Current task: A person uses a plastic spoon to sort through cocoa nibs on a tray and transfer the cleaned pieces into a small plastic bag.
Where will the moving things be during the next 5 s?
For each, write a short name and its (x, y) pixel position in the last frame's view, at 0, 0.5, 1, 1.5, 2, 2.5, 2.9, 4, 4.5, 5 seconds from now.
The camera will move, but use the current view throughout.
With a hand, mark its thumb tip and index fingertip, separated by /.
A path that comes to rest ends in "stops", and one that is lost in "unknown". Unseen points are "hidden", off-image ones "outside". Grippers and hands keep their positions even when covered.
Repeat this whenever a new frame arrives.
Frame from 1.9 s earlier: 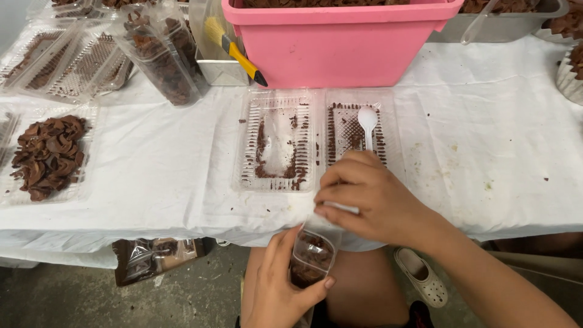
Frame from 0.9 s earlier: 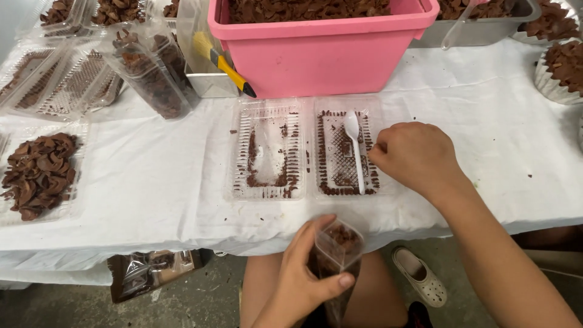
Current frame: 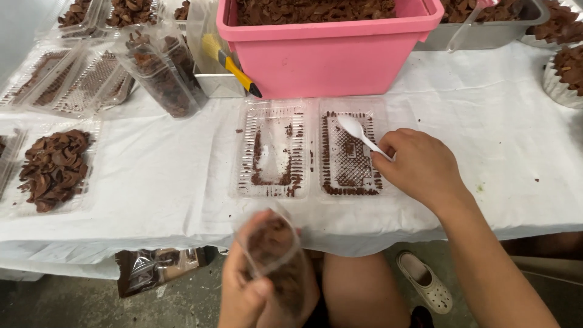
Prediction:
clear zip bag filled with cocoa nibs: (276, 260) (281, 110) (334, 102) (322, 114) (307, 119) (317, 109) (319, 107) hidden (315, 105) (330, 108)
white plastic spoon: (364, 138) (352, 151) stops
left hand: (266, 285)/(270, 214) (247, 68)/(282, 37) (327, 67)/(336, 44) (318, 69)/(337, 62) (303, 70)/(313, 69) (303, 80)/(317, 71) (296, 81)/(312, 67) (291, 60)/(294, 46) (311, 79)/(319, 81) (327, 75)/(328, 66)
right hand: (377, 155)/(386, 162) (358, 94)/(355, 57) (365, 48)/(360, 55) (340, 117)/(336, 94) (314, 126)/(338, 117) (312, 138)/(324, 130) (312, 131)/(331, 106) unknown

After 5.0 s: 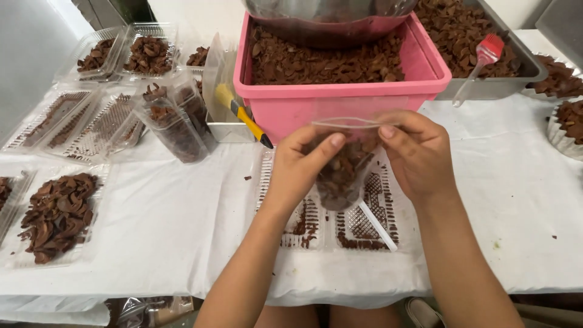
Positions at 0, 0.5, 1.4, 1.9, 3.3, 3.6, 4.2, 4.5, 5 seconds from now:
clear zip bag filled with cocoa nibs: (344, 162) (360, 180) (358, 179) (362, 173) (220, 136) (216, 138) (217, 132) stops
left hand: (343, 134)/(343, 125) (361, 150)/(360, 147) (368, 155)/(366, 151) (348, 149)/(358, 150) (204, 114)/(195, 127) (184, 117)/(162, 110) (167, 121)/(171, 111) (177, 123)/(163, 110) (171, 127)/(152, 109)
right hand: (382, 125)/(376, 118) (384, 146)/(381, 145) (367, 155)/(369, 147) (391, 137)/(385, 141) (402, 121)/(390, 128) (397, 124)/(386, 131) (395, 123)/(385, 131) (394, 123)/(390, 130) (396, 143)/(397, 140)

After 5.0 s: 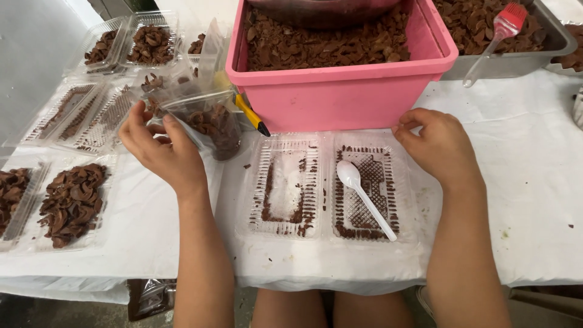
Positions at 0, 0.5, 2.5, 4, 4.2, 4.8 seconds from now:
white plastic spoon: (363, 196) (366, 199) (324, 198) (326, 183) (323, 183) (319, 183)
clear clamshell tray with cocoa crumbs: (325, 188) (325, 188) hidden (54, 101) stops
clear clamshell tray full of cocoa nibs: (36, 203) (36, 203) (36, 203) (36, 203) (22, 216) (76, 244)
left hand: (162, 120)/(141, 103) (260, 233)/(261, 214) unknown
right hand: (397, 130)/(399, 126) (351, 173)/(368, 178) (335, 194)/(335, 205) (341, 188)/(347, 203) (339, 186)/(345, 203) (342, 185)/(350, 198)

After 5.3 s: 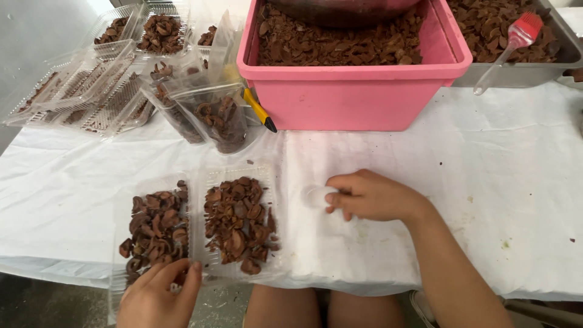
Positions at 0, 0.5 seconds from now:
clear clamshell tray full of cocoa nibs: (198, 228) (232, 219)
left hand: (199, 268)/(192, 264) (234, 259)/(226, 253)
right hand: (329, 199)/(337, 211) (314, 204)/(328, 215)

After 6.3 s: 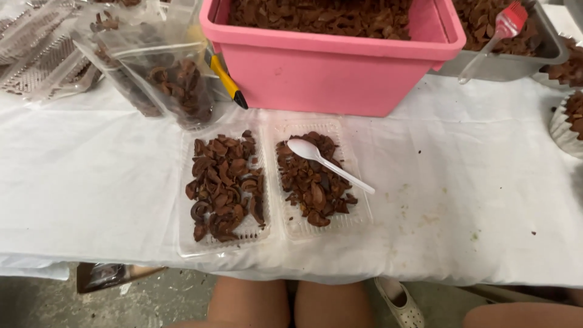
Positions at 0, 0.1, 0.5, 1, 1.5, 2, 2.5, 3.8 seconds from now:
white plastic spoon: (326, 163) (326, 163) (326, 163) (326, 163) (326, 163) (326, 163) (326, 163) (363, 105)
clear clamshell tray full of cocoa nibs: (271, 185) (271, 185) (271, 185) (271, 185) (291, 188) (313, 174) (303, 169) (303, 169)

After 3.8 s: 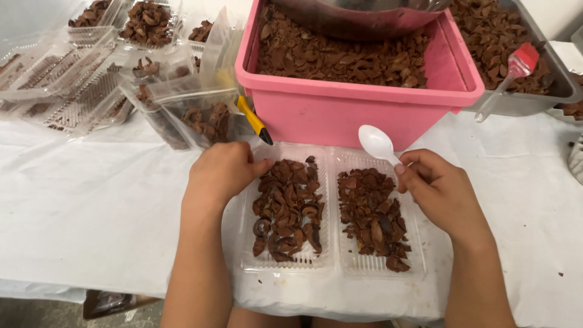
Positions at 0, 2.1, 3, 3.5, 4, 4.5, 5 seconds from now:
white plastic spoon: (394, 160) (416, 164) (511, 163) (403, 227) (397, 236) (410, 215) (402, 237)
empty clear zip bag: hidden hidden (382, 165) (335, 156) (336, 161) (340, 160) (319, 157)
right hand: (400, 170)/(397, 168) (420, 172)/(414, 164) (468, 167)/(475, 165) (377, 216)/(372, 205) (372, 226)/(357, 222) (371, 209)/(358, 197) (373, 187)/(385, 183)

